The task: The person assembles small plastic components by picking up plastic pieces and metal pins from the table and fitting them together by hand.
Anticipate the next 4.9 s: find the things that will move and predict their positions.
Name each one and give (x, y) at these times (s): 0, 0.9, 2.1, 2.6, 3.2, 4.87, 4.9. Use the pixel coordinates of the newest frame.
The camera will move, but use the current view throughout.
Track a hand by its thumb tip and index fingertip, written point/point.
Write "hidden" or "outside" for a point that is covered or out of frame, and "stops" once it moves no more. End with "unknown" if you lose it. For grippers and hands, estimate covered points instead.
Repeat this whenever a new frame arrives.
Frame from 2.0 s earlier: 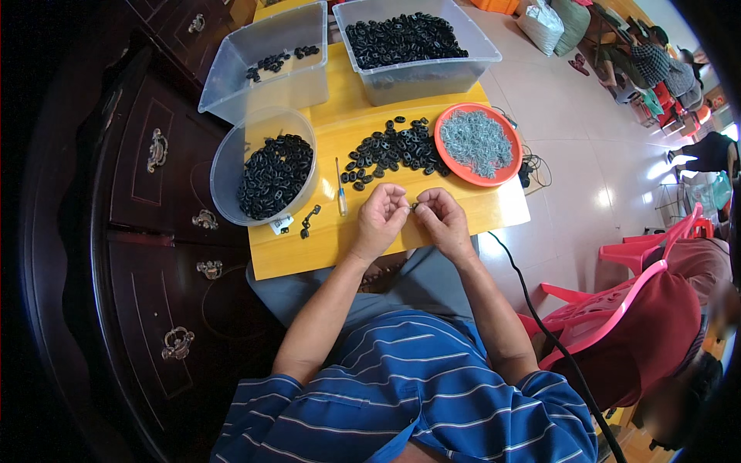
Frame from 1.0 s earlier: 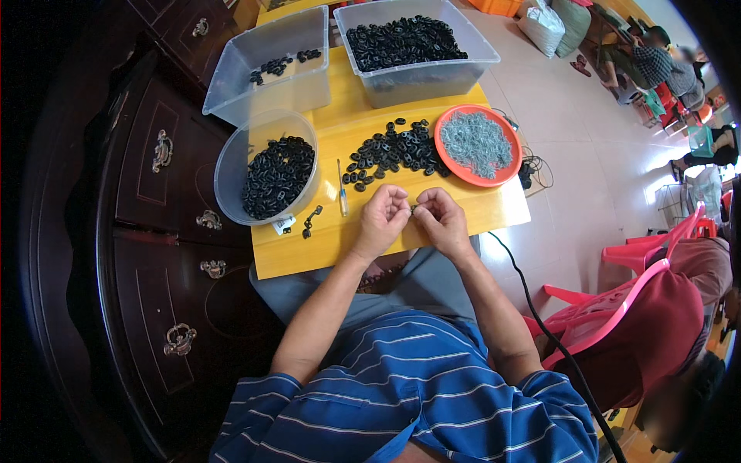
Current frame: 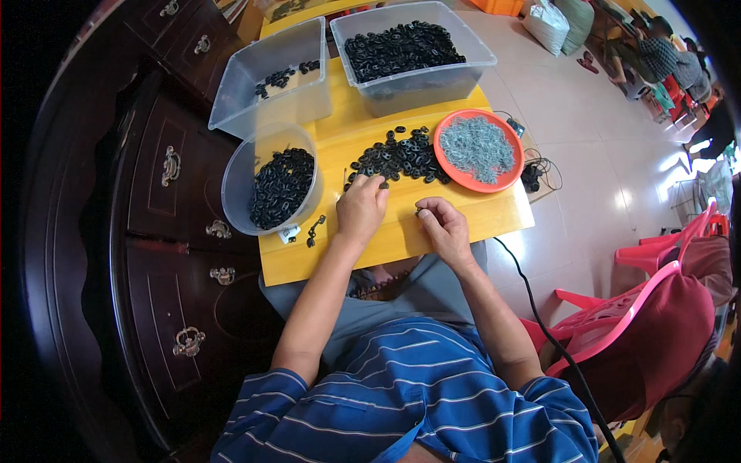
black oval plastic piece: (383, 185) (392, 187) (392, 199) (396, 204) (400, 208) stops
left hand: (385, 192)/(381, 179) (391, 191)/(389, 187) (387, 199)/(393, 193) (393, 202)/(396, 198) (400, 211)/(400, 203) (402, 218)/(402, 203) (402, 218)/(403, 203)

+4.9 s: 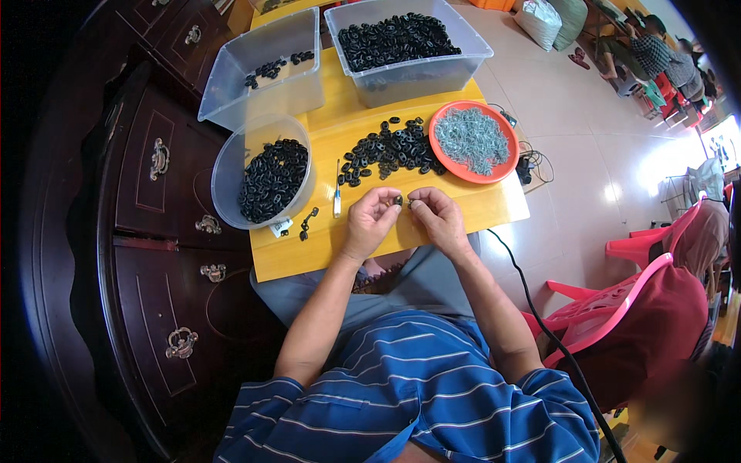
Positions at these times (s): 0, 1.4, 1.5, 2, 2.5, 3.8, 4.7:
left hand: (397, 209)/(397, 194) (404, 213)/(404, 193) (405, 210)/(404, 186) (411, 207)/(411, 190) (412, 200)/(414, 187) (362, 137)/(365, 122) (452, 173)/(433, 126)
right hand: (415, 203)/(412, 200) (406, 203)/(402, 206) (407, 198)/(402, 202) (417, 194)/(410, 197) (419, 191)/(413, 197) (459, 177)/(450, 170) (495, 176)/(477, 176)

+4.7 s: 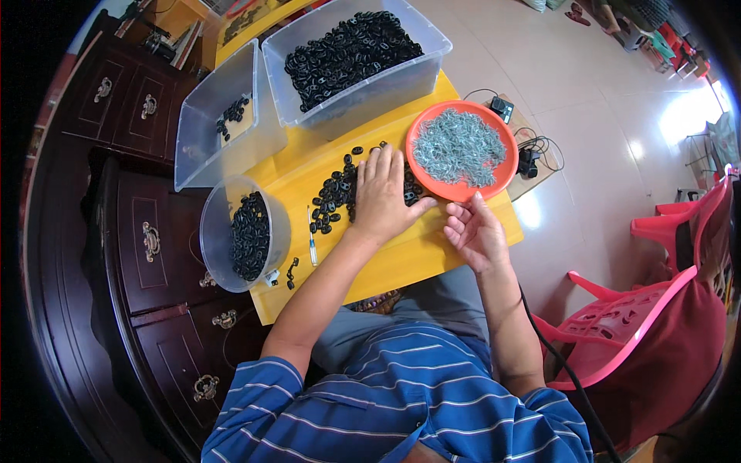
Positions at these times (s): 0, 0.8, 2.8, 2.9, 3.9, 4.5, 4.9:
orange plate of metal pins: (462, 150) (466, 155) (437, 193) stops
black oval plastic piece: hidden hidden hidden hidden (375, 259) (372, 285) (381, 279)
left hand: (430, 199)/(399, 150) (402, 201)/(400, 180) (359, 245)/(357, 234) (361, 245)/(359, 234) (379, 276)/(379, 264) (373, 296)/(373, 293) (375, 294)/(374, 292)
right hand: (481, 195)/(459, 198) (478, 197)/(466, 203) (417, 266)/(413, 270) (417, 266)/(413, 270) (395, 265)/(398, 259) (390, 271)/(392, 257) (388, 279)/(389, 268)

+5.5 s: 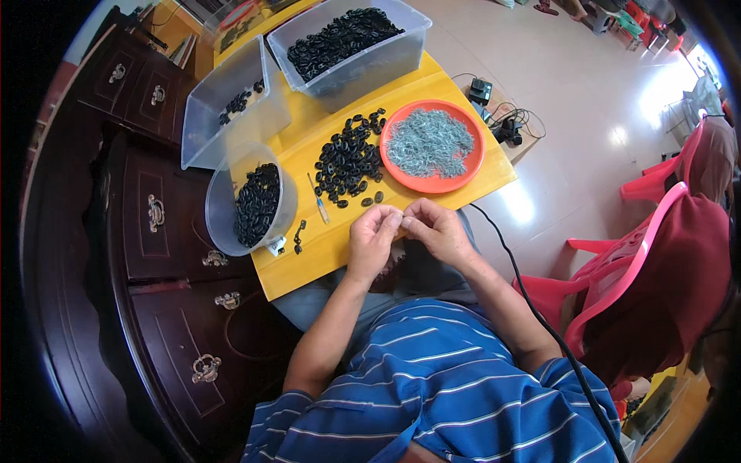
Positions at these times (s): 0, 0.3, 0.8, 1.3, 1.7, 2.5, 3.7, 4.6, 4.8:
black oval plastic piece: (403, 215) (424, 223) (434, 222) hidden hidden hidden (437, 214) (425, 210) (422, 211)
small metal pin: hidden hidden hidden hidden hidden hidden (428, 179) (420, 208) (415, 208)
left hand: (398, 215)/(401, 216) (425, 189)/(422, 187) (434, 177)/(437, 175) (435, 181)/(437, 178) (435, 191)/(435, 183) (436, 194)/(431, 191) (424, 181)/(427, 181) (415, 207)/(418, 209) (407, 206)/(410, 208)
right hand: (404, 222)/(407, 222) (429, 216)/(430, 220) (440, 217)/(440, 220) (447, 208)/(444, 213) (454, 204)/(450, 209) (451, 206)/(446, 203) (442, 209)/(438, 211) (431, 210)/(429, 203) (428, 210)/(427, 206)

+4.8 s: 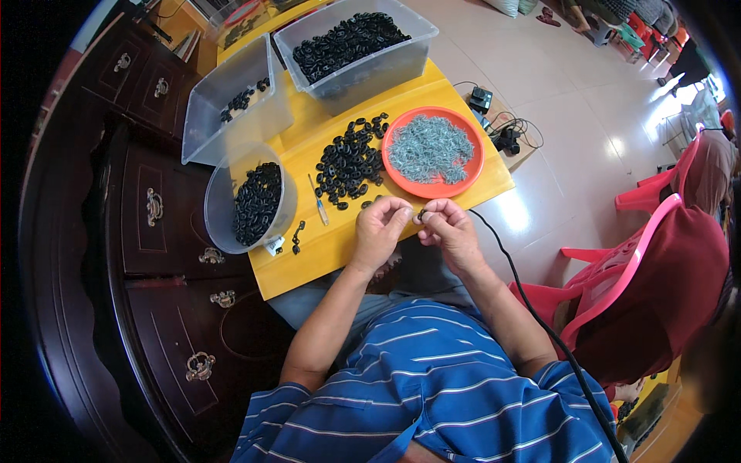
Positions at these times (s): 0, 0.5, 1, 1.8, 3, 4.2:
black oval plastic piece: (421, 215) (418, 218) (414, 219) (409, 223) (390, 224) (382, 229)
black oval plastic piece: (366, 205) (366, 205) (366, 205) (368, 205) (371, 225) (370, 229)
left hand: (407, 210)/(410, 212) (407, 214)/(410, 216) (405, 218)/(406, 220) (370, 209)/(367, 199) (379, 234)/(371, 220) (380, 238)/(373, 224)
right hand: (427, 215)/(426, 211) (423, 217)/(423, 214) (417, 219)/(419, 218) (416, 219)/(416, 212) (394, 222)/(392, 218) (388, 227)/(386, 224)

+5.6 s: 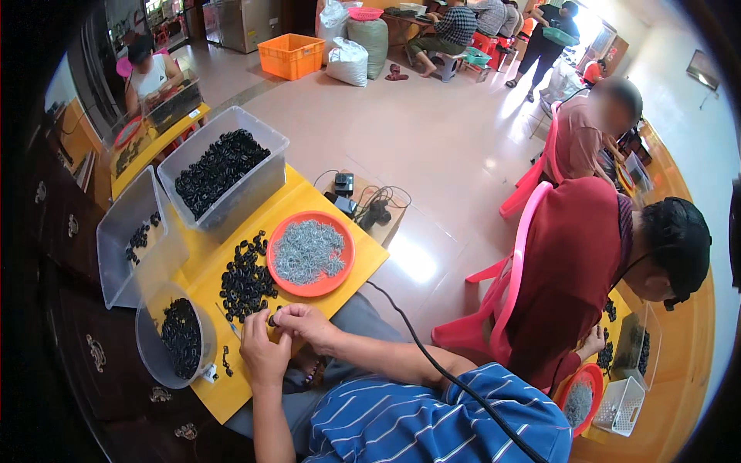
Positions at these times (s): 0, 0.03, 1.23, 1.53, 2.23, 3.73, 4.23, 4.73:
black oval plastic piece: (273, 319) (273, 320) (273, 319) (272, 320) (274, 319) hidden (171, 276) hidden
black oval plastic piece: (272, 321) (272, 321) (272, 319) (271, 320) (273, 320) hidden (171, 276) hidden
left hand: (283, 329)/(268, 313) (282, 329)/(267, 313) (273, 327)/(270, 314) (273, 326)/(270, 315) (274, 326)/(272, 316) (285, 326)/(284, 320) (172, 290)/(164, 272) (276, 317)/(271, 306)
right hand: (277, 316)/(276, 321) (276, 316)/(275, 321) (275, 314)/(279, 318) (277, 315)/(279, 318) (278, 314)/(279, 317) (288, 320)/(289, 325) (290, 318)/(291, 322) (296, 308)/(296, 313)

